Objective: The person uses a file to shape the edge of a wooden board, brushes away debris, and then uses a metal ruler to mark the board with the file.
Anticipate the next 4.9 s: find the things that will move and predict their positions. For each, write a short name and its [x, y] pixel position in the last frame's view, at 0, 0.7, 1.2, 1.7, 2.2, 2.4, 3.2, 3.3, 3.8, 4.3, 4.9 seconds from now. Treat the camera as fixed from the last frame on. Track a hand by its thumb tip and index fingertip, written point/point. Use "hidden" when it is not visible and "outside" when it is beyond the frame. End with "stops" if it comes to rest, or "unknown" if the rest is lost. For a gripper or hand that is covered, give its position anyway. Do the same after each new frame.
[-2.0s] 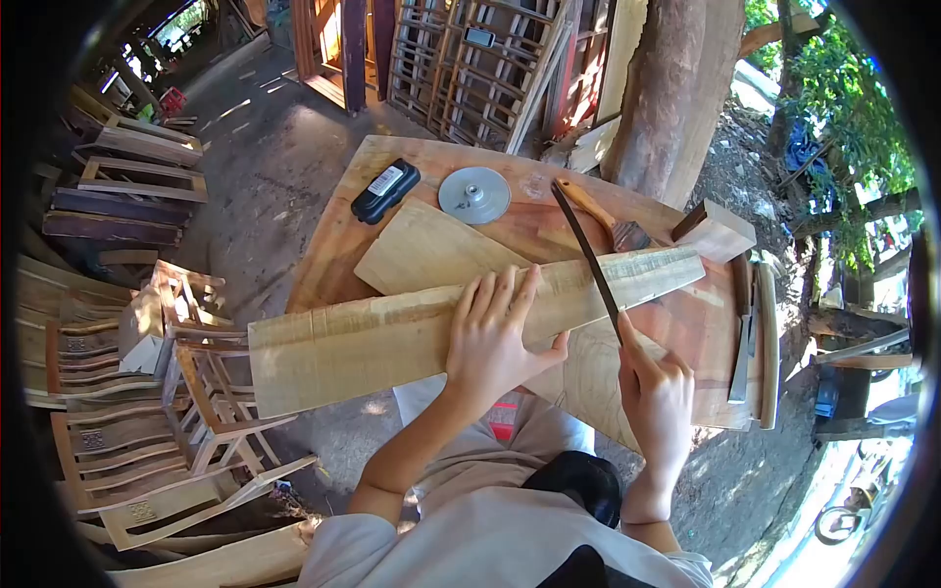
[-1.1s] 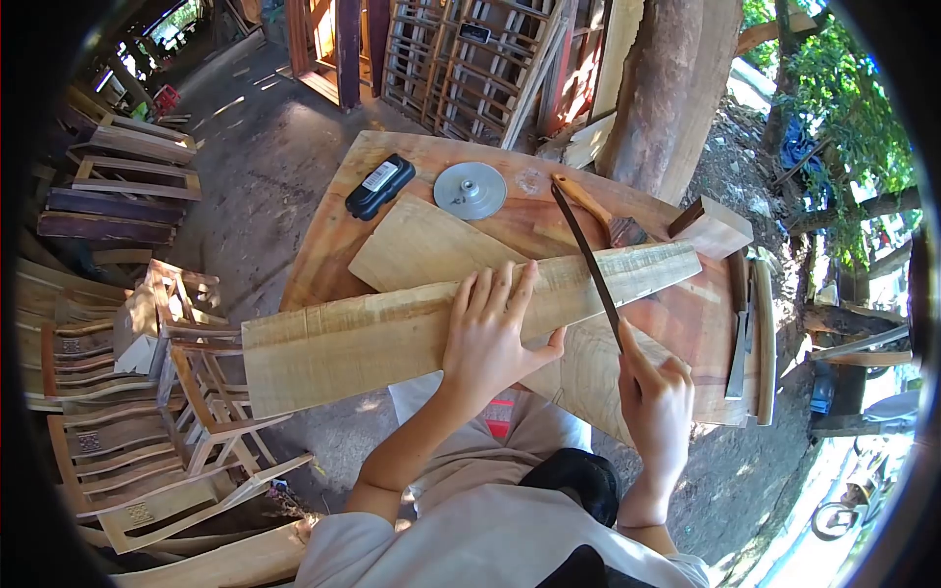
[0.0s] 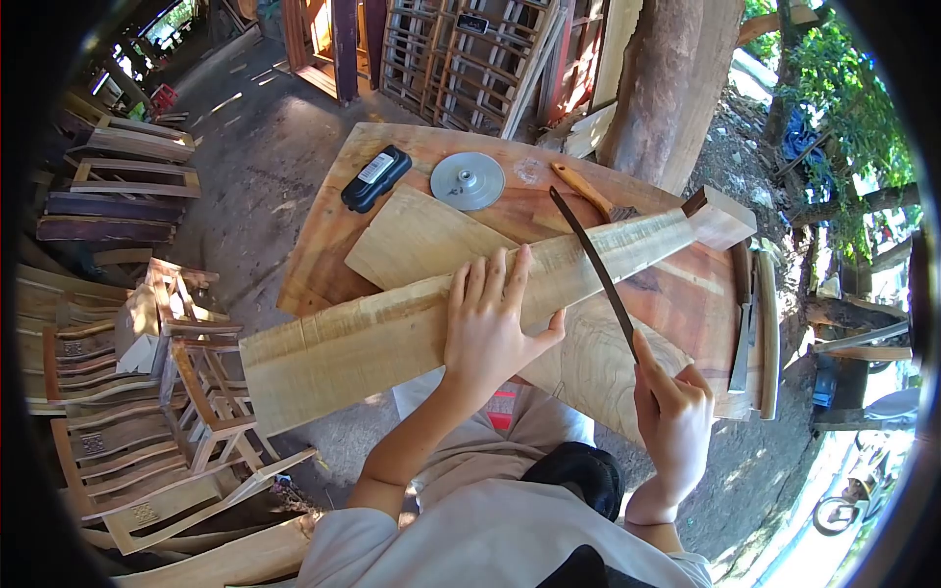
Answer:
long dark metal file: [598, 268] [603, 274] [604, 275] [597, 263] [592, 251] [599, 266] [593, 252] [596, 256] [594, 251] stops
left hand: [550, 310]/[523, 248] [554, 323]/[531, 256] stops
right hand: [647, 380]/[638, 335] [648, 387]/[640, 343] [649, 388]/[641, 344] [640, 376]/[632, 334] [633, 356]/[625, 313] [637, 379]/[631, 335] [633, 352]/[623, 310] [637, 365]/[629, 322] [632, 354]/[623, 314] [625, 364]/[625, 322] [632, 358]/[626, 312]

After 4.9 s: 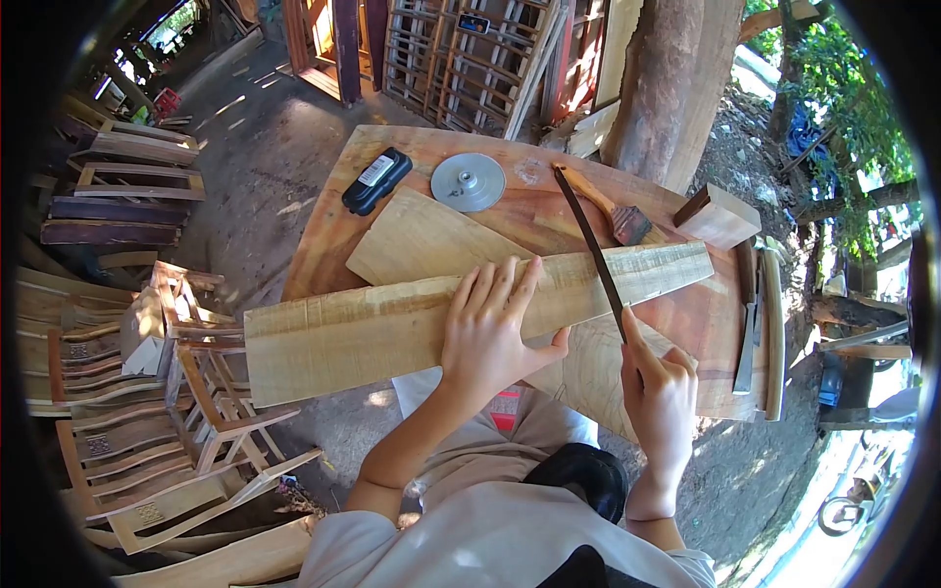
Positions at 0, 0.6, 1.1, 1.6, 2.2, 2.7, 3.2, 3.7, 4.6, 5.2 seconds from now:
long dark metal file: [594, 247] [592, 244] [594, 248] [601, 264] [596, 257] [606, 277] [605, 278] [601, 264] [597, 250] [602, 261]
right hand: [634, 361]/[628, 314] [632, 350]/[626, 308] [631, 351]/[625, 307] [642, 383]/[635, 339] [638, 374]/[633, 329] [645, 400]/[643, 355] [643, 396]/[638, 354] [639, 382]/[634, 335] [635, 353]/[630, 310] [640, 359]/[646, 334]

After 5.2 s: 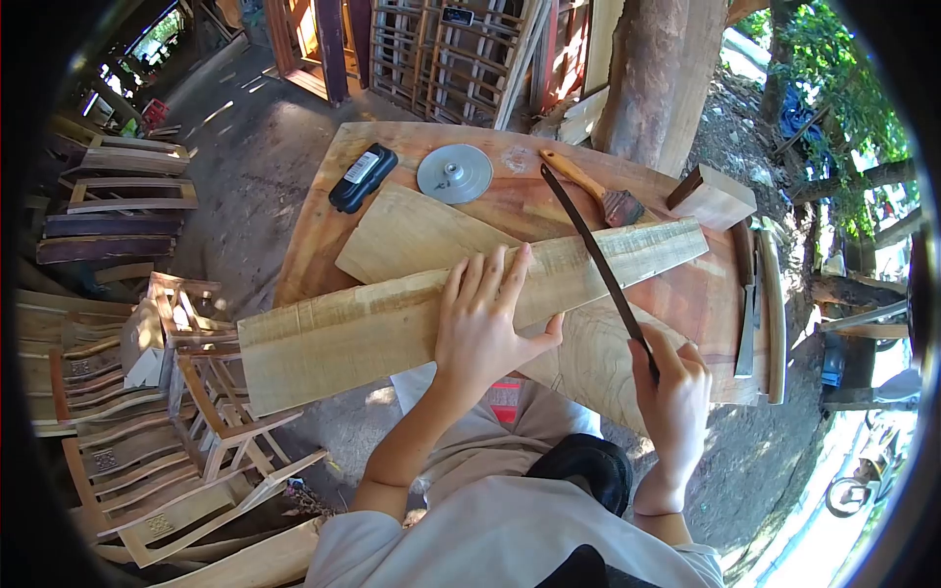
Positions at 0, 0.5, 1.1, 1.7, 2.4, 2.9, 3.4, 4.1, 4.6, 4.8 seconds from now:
long dark metal file: [593, 247] [597, 259] [594, 252] [585, 234] [598, 264] [588, 243] [583, 234] [597, 263] [587, 239] [606, 276]
right hand: [636, 346]/[642, 320] [634, 362]/[640, 345] [633, 349]/[639, 329] [623, 327]/[625, 307] [634, 376]/[640, 351] [629, 350]/[633, 327] [626, 331]/[630, 308] [636, 373]/[641, 350] [626, 337]/[630, 316] [647, 389]/[652, 368]

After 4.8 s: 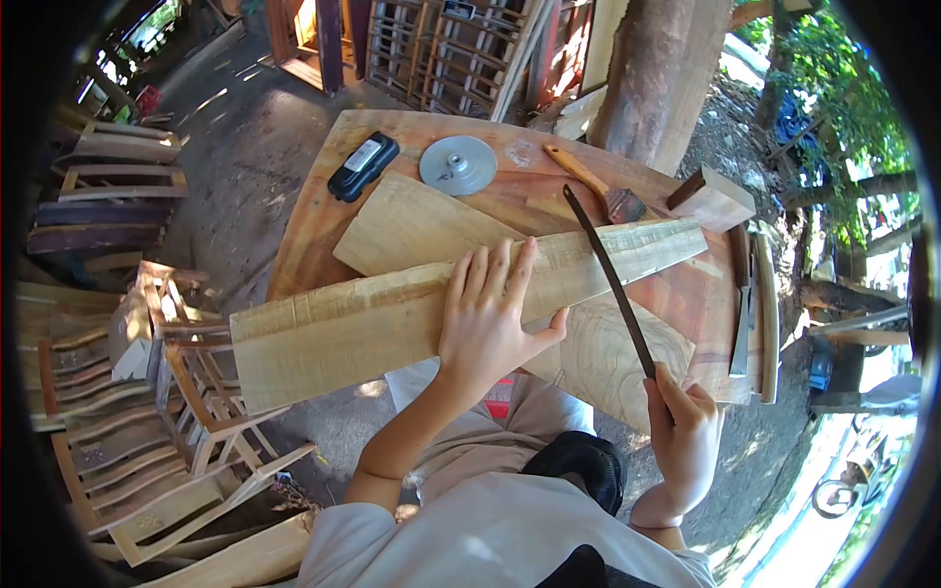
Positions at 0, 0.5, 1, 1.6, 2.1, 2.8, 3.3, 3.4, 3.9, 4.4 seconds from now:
long dark metal file: [610, 273] [606, 266] [601, 251] [604, 254] [599, 239] [608, 271] [603, 258] [608, 270] [604, 257] [601, 251]
right hand: [649, 386]/[654, 365] [640, 380]/[646, 359] [633, 361]/[641, 333] [632, 369]/[641, 343] [628, 352]/[634, 308] [639, 397]/[643, 354] [637, 372]/[636, 328] [640, 394]/[643, 352] [641, 373]/[641, 331] [635, 363]/[633, 321]

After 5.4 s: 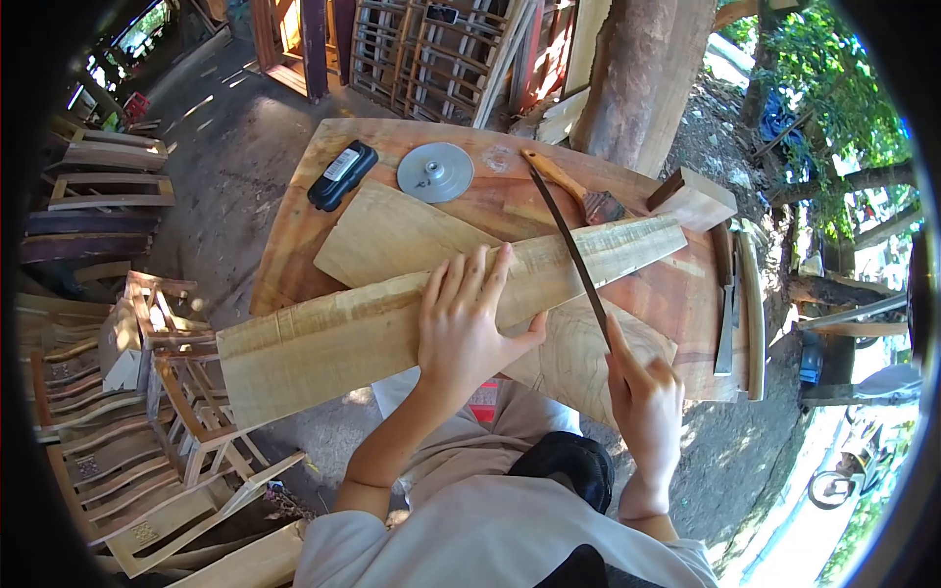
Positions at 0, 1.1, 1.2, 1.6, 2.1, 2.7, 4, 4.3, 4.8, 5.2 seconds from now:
long dark metal file: [576, 254] [585, 270] [584, 267] [584, 266] [585, 267] [577, 248] [583, 256] [575, 236] [573, 233] [579, 248]
left hand: [529, 311]/[503, 245] [535, 320]/[509, 251] stops
right hand: [617, 362]/[613, 318] [623, 384]/[622, 339] [620, 384]/[618, 336] [621, 379]/[620, 336] [614, 379]/[614, 335] [609, 363]/[608, 317] [613, 374]/[617, 331] [607, 344]/[605, 294] [603, 339]/[604, 295] [610, 358]/[610, 313]

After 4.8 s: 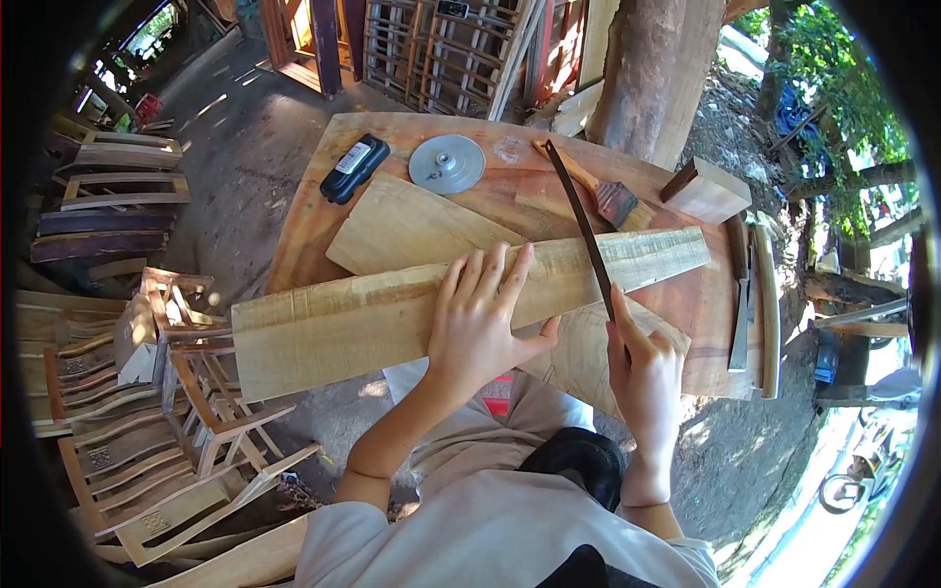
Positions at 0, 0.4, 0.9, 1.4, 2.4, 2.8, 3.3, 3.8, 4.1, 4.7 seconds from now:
long dark metal file: [584, 223] [590, 238] [592, 244] [588, 234] [583, 226] [596, 254] [592, 247] [591, 243] [599, 264] [595, 255]
right hand: [615, 331]/[615, 286] [621, 350]/[622, 305] [621, 357]/[623, 313] [618, 346]/[618, 303] [621, 339]/[619, 291] [628, 366]/[630, 322] [622, 355]/[626, 310] [624, 346]/[622, 300] [632, 377]/[634, 330] [626, 371]/[630, 325]

